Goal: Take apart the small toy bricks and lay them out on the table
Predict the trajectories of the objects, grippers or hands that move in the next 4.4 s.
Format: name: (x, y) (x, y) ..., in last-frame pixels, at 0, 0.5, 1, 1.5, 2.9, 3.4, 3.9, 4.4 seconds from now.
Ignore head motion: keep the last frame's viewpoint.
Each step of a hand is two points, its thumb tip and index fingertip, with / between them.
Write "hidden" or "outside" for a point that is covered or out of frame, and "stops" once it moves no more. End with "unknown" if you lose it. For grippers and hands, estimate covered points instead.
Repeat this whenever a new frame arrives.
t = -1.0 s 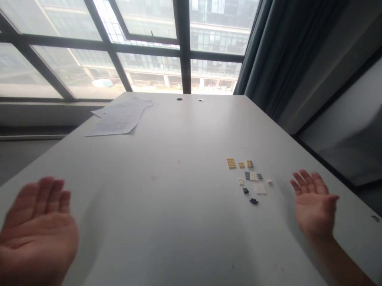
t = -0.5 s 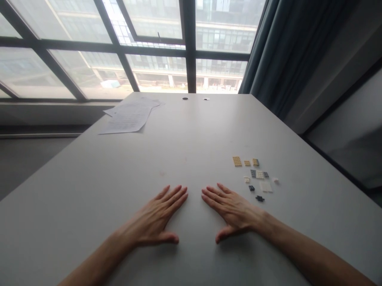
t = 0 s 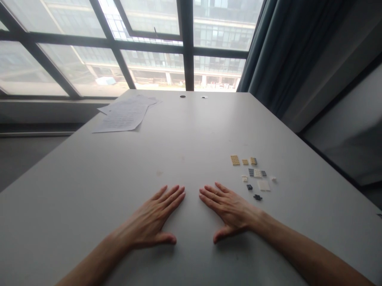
pile of small toy bricks: (254, 175) (251, 173) (206, 165) (176, 177) hidden hidden (108, 206) (128, 191)
left hand: (175, 243)/(185, 195) (234, 186)/(235, 163) (205, 177)/(207, 158) (174, 188)/(169, 161) unknown
right hand: (213, 241)/(199, 196) (246, 189)/(261, 169) (200, 176)/(200, 156) (181, 199)/(188, 166) unknown

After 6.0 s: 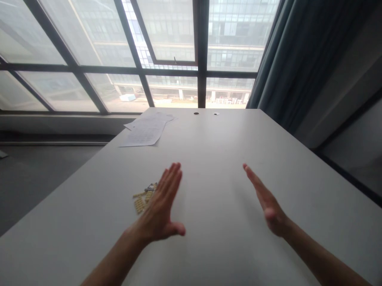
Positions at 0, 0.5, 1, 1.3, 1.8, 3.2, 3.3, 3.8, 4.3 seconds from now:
pile of small toy bricks: (145, 198) (145, 198) (153, 198) (161, 195) (214, 182) (208, 177) (207, 176) (203, 178) (203, 179)
long tan brick plate: (140, 205) (140, 205) hidden hidden hidden hidden hidden (198, 177) (198, 177)
left hand: (187, 233)/(181, 174) (205, 263)/(213, 211) (156, 201)/(155, 190) (167, 205)/(160, 181) (215, 191)/(216, 172) (211, 190)/(208, 179) (211, 189)/(209, 176) (201, 186)/(198, 170) (193, 179)/(194, 170)
right hand: (267, 209)/(245, 167) (239, 267)/(222, 212) (218, 226)/(214, 219) (180, 218)/(180, 191) (221, 194)/(219, 179) (211, 186)/(210, 177) (211, 185)/(210, 175) (208, 193)/(213, 173) (210, 186)/(212, 170)

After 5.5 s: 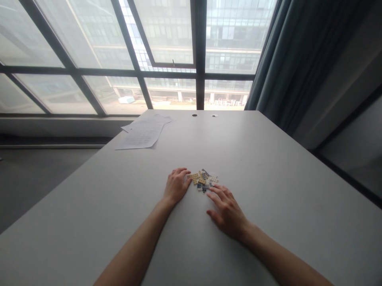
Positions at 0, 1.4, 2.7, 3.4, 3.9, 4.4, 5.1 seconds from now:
long tan brick plate: hidden (203, 203) (206, 210) stops
left hand: (190, 178)/(191, 175) (199, 207)/(198, 203) (207, 222)/(208, 217) (208, 220)/(207, 208) (209, 223)/(206, 207) (206, 220)/(205, 207) (204, 217)/(205, 205)
right hand: (211, 210)/(206, 194) (210, 205)/(210, 203) (209, 212)/(206, 202) (211, 208)/(205, 200) (209, 211)/(206, 196) (207, 217)/(207, 196) (207, 216)/(206, 201)

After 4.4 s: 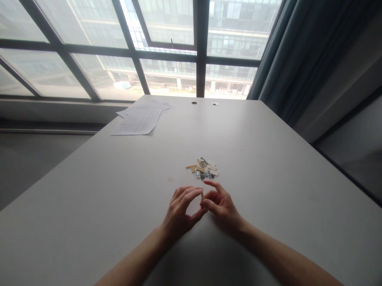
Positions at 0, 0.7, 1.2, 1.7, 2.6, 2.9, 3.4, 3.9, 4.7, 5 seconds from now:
long tan brick plate: (202, 199) (203, 198) (188, 194) (188, 196) hidden hidden hidden hidden (188, 196) (188, 198)
thin tan brick strip: (191, 167) (191, 167) (191, 167) (191, 167) (203, 188) (204, 189) (204, 191) (203, 190) (201, 193) (197, 198)
left hand: (203, 206)/(203, 193) (201, 203)/(202, 191) (188, 200)/(187, 187) (189, 196)/(188, 187) (196, 191)/(200, 190) (197, 193)/(200, 191) (199, 194)/(199, 195) (198, 194)/(199, 193) (191, 204)/(191, 181) (190, 207)/(192, 191)
right hand: (204, 202)/(205, 183) (204, 202)/(204, 188) (210, 194)/(210, 182) (210, 192)/(210, 182) (209, 188)/(208, 189) (211, 187)/(209, 188) (212, 186)/(211, 196) (210, 190)/(208, 188) (209, 191)/(206, 190) (204, 192)/(200, 193)

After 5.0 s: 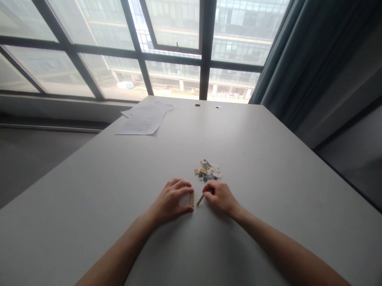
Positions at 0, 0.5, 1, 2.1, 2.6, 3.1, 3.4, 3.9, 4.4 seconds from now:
short tan brick block: hidden hidden hidden hidden hidden (203, 170) (203, 170) (201, 166) (208, 186)
left hand: (193, 209)/(195, 193) (192, 210)/(194, 191) (192, 206)/(192, 191) (192, 205)/(192, 191) (191, 193)/(191, 180) (197, 173)/(197, 170) (204, 171)/(199, 167) (205, 171)/(200, 168) (209, 190)/(209, 181)
right hand: (207, 194)/(203, 195) (205, 196)/(202, 191) (199, 202)/(196, 192) (197, 205)/(196, 192) (202, 197)/(200, 189) (206, 193)/(202, 189) (207, 191)/(204, 188) (211, 187)/(208, 183) (212, 185)/(207, 181)

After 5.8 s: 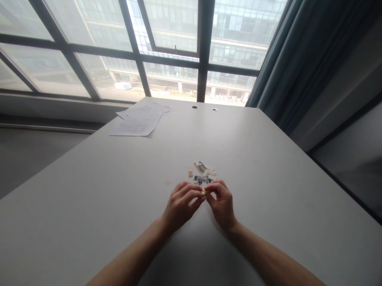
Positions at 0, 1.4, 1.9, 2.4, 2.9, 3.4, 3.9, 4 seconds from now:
left hand: (202, 198)/(202, 198) (202, 198)/(205, 190) (201, 197)/(205, 188) (201, 197)/(203, 188) (200, 198)/(202, 190) (202, 203)/(202, 191) (179, 182)/(180, 180) (180, 183)/(181, 182)
right hand: (205, 191)/(206, 191) (200, 199)/(204, 182) (200, 199)/(206, 188) (203, 194)/(200, 192) (212, 186)/(210, 183) (212, 187)/(210, 183) (213, 180)/(212, 176) (211, 177)/(208, 171)

